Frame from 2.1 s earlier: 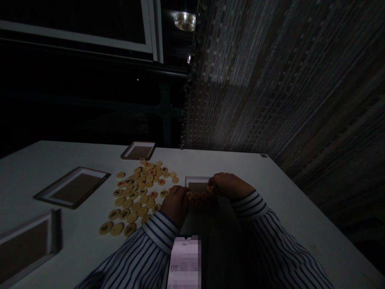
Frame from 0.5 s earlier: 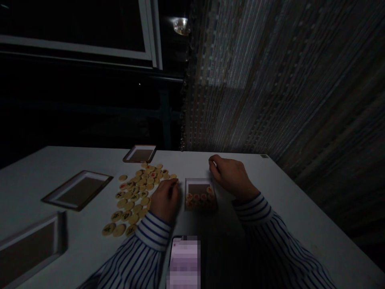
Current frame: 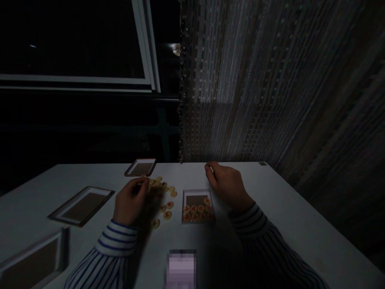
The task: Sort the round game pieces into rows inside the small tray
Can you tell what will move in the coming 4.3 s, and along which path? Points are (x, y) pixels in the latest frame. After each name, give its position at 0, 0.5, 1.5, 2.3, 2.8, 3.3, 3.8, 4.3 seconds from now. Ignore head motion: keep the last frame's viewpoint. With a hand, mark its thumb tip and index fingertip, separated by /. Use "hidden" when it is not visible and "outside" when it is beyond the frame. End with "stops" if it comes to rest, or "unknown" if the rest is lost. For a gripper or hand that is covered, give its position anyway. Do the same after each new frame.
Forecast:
round wooden piece with red character: (170, 205) (170, 205) (170, 205) (171, 201) (172, 198) (170, 205) (168, 199) (185, 191)
left hand: (148, 183)/(148, 182) (126, 188)/(127, 189) (148, 197)/(151, 194) (155, 205)/(161, 198) (160, 202)/(165, 198) (168, 204)/(172, 201) (167, 199)/(169, 196) (186, 190)/(186, 188)
right hand: (208, 168)/(208, 168) (199, 169)/(198, 167) (173, 204)/(168, 203) (172, 206)/(173, 207) (170, 202)/(171, 196) (171, 207)/(171, 201) (194, 190)/(191, 184) (199, 188)/(196, 183)

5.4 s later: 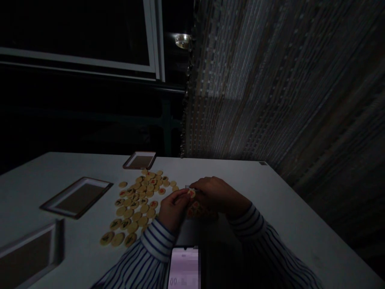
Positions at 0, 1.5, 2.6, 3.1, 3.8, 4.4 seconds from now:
round wooden piece with red character: (191, 193) (202, 196) stops
left hand: (191, 194)/(190, 191) (183, 198)/(186, 193) stops
right hand: (196, 196)/(190, 191) (203, 195)/(204, 196) (208, 198)/(205, 198) (210, 195)/(206, 195) (210, 195)/(207, 195) (210, 198)/(207, 192)

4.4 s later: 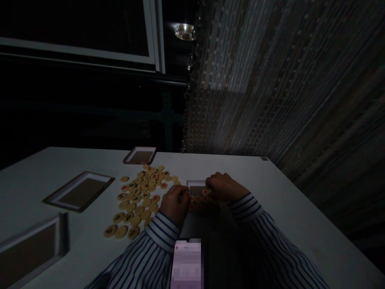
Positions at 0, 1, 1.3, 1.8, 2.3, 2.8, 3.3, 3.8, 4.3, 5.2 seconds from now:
left hand: (185, 192)/(188, 190) (186, 192)/(188, 190) (186, 192)/(189, 190) (186, 193)/(189, 191) (186, 192)/(189, 190) (186, 192)/(189, 190) (185, 191)/(188, 189) (184, 189)/(186, 186) (162, 180)/(160, 177) (117, 186)/(120, 178)
right hand: (212, 192)/(209, 187) (215, 193)/(208, 191) (215, 194)/(210, 196) (215, 194)/(213, 196) (215, 188)/(211, 189) (215, 188)/(210, 189) (219, 176)/(214, 175) (220, 170)/(214, 168) (222, 164)/(215, 160) (136, 167)/(132, 166)

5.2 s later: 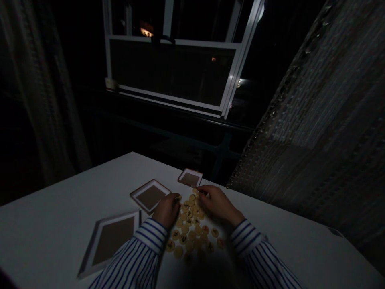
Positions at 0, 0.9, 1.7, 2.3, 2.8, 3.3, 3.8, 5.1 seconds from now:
round wooden piece with red character: hidden hidden hidden (178, 200) (177, 192) (174, 189) (170, 187) (179, 188)
left hand: (179, 203)/(180, 196) (180, 205)/(182, 201) (179, 203)/(181, 199) (179, 201)/(179, 197) (181, 194)/(180, 188) (179, 192)/(175, 186) (175, 187)/(172, 183) (181, 191)/(179, 184)
right hand: (202, 193)/(197, 190) (188, 205)/(185, 205) (187, 204)/(186, 205) (188, 202)/(186, 203) (188, 202)/(187, 202) (187, 206)/(187, 206) (187, 209)/(185, 209) (204, 198)/(199, 197)

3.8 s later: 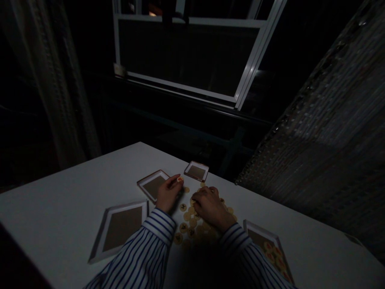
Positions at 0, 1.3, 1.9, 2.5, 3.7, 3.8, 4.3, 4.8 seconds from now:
round wooden piece with red character: (179, 180) (188, 182) (207, 204) (228, 215) (254, 233) (256, 234) (264, 236) (262, 235)
left hand: (184, 180)/(181, 176) (190, 185)/(188, 177) (213, 210)/(208, 199) (237, 221)/(226, 209) (261, 237)/(254, 232) (263, 237)/(256, 233) (269, 242)/(262, 233) (268, 241)/(256, 234)
right hand: (195, 203)/(193, 202) (214, 193)/(209, 192) (247, 207)/(239, 200) (268, 219)/(259, 212) (269, 224)/(259, 217) (271, 227)/(261, 221) (275, 233)/(266, 233) (269, 237)/(260, 233)

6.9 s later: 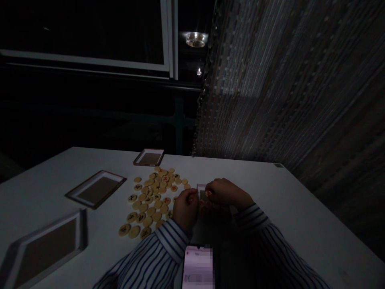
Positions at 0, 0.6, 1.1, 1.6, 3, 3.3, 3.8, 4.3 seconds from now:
left hand: (198, 195)/(198, 192) (197, 195)/(198, 192) (197, 195)/(198, 192) (197, 195)/(199, 193) (137, 175)/(137, 171) (141, 179)/(142, 173) (157, 188)/(160, 183) (129, 175)/(129, 169)
right hand: (210, 194)/(209, 194) (211, 194)/(209, 194) (212, 195)/(209, 195) (212, 195)/(210, 195) (206, 175)/(203, 174) (189, 183)/(188, 183) (183, 207)/(185, 203) (183, 207)/(185, 205)

